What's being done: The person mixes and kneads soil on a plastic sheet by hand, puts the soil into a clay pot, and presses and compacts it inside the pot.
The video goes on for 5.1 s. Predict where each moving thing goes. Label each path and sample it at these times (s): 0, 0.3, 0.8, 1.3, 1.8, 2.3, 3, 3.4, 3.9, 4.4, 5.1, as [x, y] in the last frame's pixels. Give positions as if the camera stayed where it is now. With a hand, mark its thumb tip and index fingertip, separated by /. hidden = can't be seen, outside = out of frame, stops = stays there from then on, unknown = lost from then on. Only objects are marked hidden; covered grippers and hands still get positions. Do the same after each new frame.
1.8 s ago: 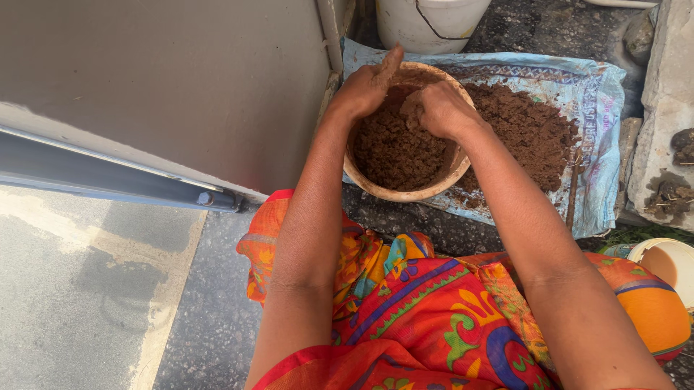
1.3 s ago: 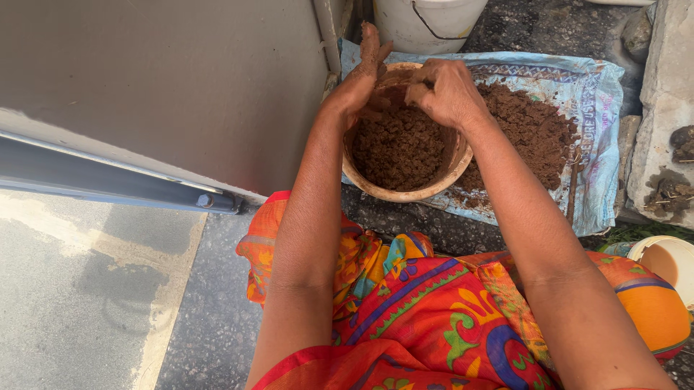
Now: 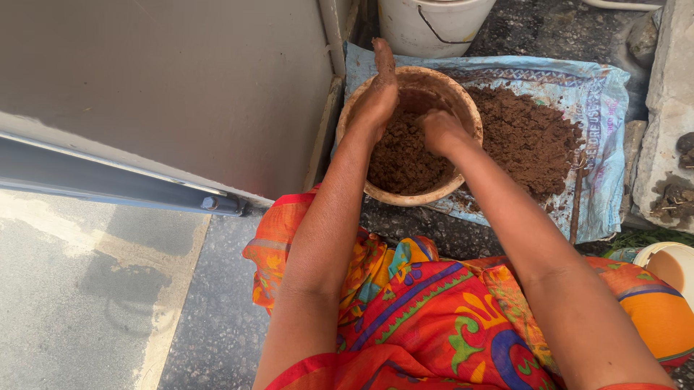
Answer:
moist brown soil: [406, 155] [405, 157] [400, 166] [408, 147] [407, 152] [408, 150] [402, 151] [407, 144] [400, 148] [400, 141] [400, 147]
left hand: [382, 50]/[376, 44] [380, 53]/[375, 49] [385, 71]/[388, 69] [382, 86]/[383, 107] [391, 101]/[378, 117] [402, 113]/[388, 133] [381, 174]/[396, 148] [382, 150]/[392, 111] [389, 171]/[386, 132] [386, 176]/[383, 166] [388, 167]/[379, 164]
right hand: [441, 137]/[418, 126] [445, 144]/[427, 121] [409, 144]/[402, 126] [409, 167]/[382, 172] [441, 138]/[435, 142] [442, 143]/[427, 134] [425, 142]/[407, 118] [428, 164]/[407, 158] [429, 162]/[407, 140] [420, 165]/[396, 157] [432, 139]/[431, 154]

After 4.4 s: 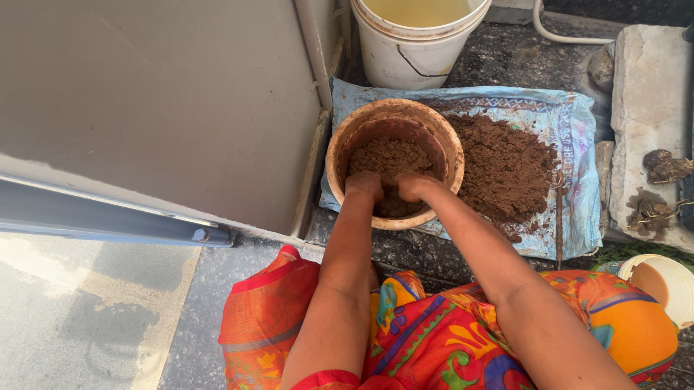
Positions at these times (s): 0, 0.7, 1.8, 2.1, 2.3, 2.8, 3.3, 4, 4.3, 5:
left hand: [378, 201]/[374, 192] [379, 193]/[370, 190] [378, 198]/[364, 178] [385, 209]/[379, 205] [365, 192]/[360, 186] [395, 194]/[402, 168] [395, 180]/[373, 152] [400, 202]/[391, 190] [385, 196]/[378, 167] [397, 195]/[393, 188]
right hand: [410, 191]/[386, 183] [421, 166]/[420, 179] [415, 197]/[418, 192] [402, 210]/[402, 209] [395, 200]/[380, 194] [425, 194]/[416, 191] [423, 198]/[418, 199] [415, 195]/[400, 180] [419, 198]/[399, 175] [414, 189]/[413, 190]

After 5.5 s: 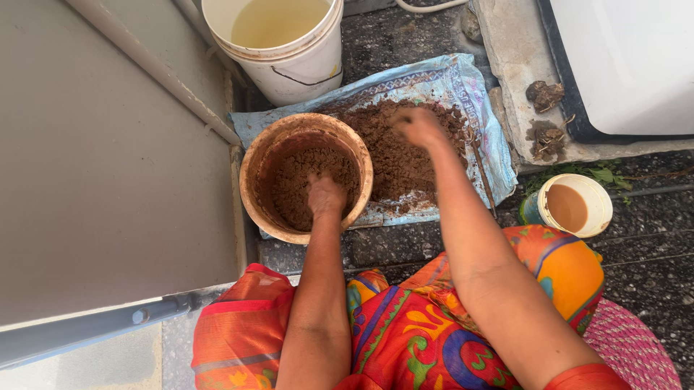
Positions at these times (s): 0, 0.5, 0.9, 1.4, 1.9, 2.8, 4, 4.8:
moist brown soil: [309, 184] [429, 146] [412, 161] [411, 167] [408, 174] [431, 130] [283, 171] [296, 206]
left hand: [336, 189]/[329, 179] [383, 144]/[368, 128] [407, 181]/[387, 163] [413, 199]/[395, 168] [413, 188]/[401, 164] [422, 139]/[431, 120] [276, 182]/[276, 152] [280, 202]/[285, 188]
right hand: [393, 127]/[387, 124] [395, 188]/[382, 171] [406, 197]/[396, 184] [414, 185]/[421, 156] [402, 179]/[406, 169] [434, 132]/[436, 125] [291, 175]/[289, 141] [321, 214]/[311, 182]

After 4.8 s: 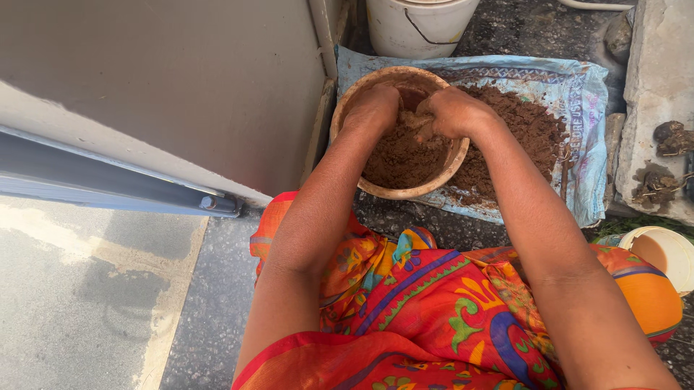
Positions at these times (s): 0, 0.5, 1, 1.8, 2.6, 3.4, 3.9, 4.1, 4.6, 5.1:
moist brown soil: [410, 117] [414, 126] [413, 120] [408, 131] [413, 91] [418, 128] [519, 137] [504, 146] [485, 155] [500, 150]
left hand: [382, 117]/[390, 107] [376, 119]/[384, 113] [376, 112]/[381, 111] [377, 133]/[382, 129] [379, 101]/[385, 99] [408, 102]/[411, 101] [519, 129]/[525, 123] [495, 158]/[493, 138] [476, 169]/[479, 128] [500, 158]/[494, 129]
right hand: [418, 143]/[418, 110] [427, 137]/[421, 123] [439, 110]/[436, 86] [425, 149]/[434, 135] [425, 100]/[417, 72] [503, 92]/[489, 83] [514, 157]/[513, 132] [512, 168]/[509, 131] [491, 175]/[493, 154] [504, 134]/[497, 138]

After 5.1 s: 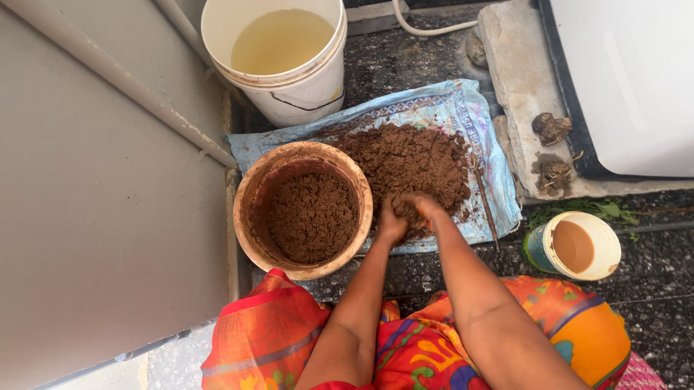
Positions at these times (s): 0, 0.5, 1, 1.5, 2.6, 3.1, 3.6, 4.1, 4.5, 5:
moist brown soil: [406, 210] [382, 172] [298, 216] [293, 218] [269, 233] [274, 228] [297, 258] [318, 259] [328, 249] [325, 240]
left hand: [408, 219]/[394, 191] [377, 183]/[365, 154] [284, 235]/[280, 210] [257, 225]/[264, 222] [235, 240]/[237, 229] [242, 249]/[241, 235] [264, 267]/[270, 253] [294, 269]/[298, 257] [308, 275]/[314, 266] [317, 254]/[316, 249]
right hand: [402, 197]/[400, 198] [382, 171]/[380, 167] [308, 233]/[306, 207] [303, 230]/[303, 193] [283, 245]/[273, 216] [293, 233]/[286, 207] [315, 259]/[291, 245] [346, 247]/[342, 244] [348, 239]/[342, 231] [340, 232]/[340, 231]

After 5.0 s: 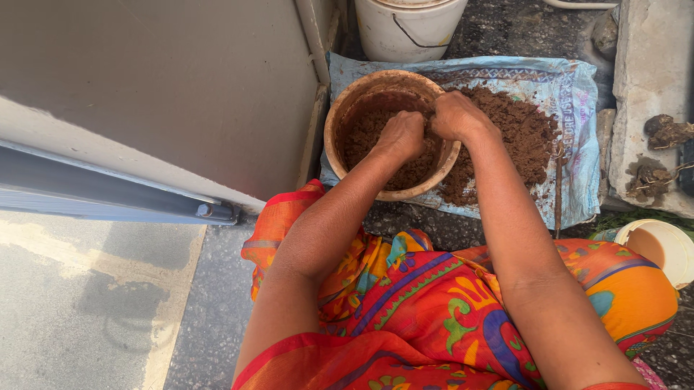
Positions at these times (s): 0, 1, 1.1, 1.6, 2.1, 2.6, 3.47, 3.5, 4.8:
moist brown soil: [427, 128] [418, 98] [419, 95] [414, 83] [424, 112] [476, 155] [470, 168] [470, 169] [517, 71]
left hand: [416, 138]/[416, 134] [396, 105]/[400, 100] [401, 102]/[402, 99] [400, 93]/[406, 78] [423, 112]/[436, 93] [471, 185]/[465, 149] [453, 186]/[465, 169] [453, 185]/[466, 169] [514, 77]/[513, 51]
right hand: [445, 123]/[443, 125] [430, 83]/[432, 78] [434, 84]/[430, 88] [421, 89]/[426, 72] [492, 89]/[489, 78] [486, 170]/[476, 140] [473, 191]/[473, 167] [470, 192]/[473, 169] [535, 55]/[529, 53]

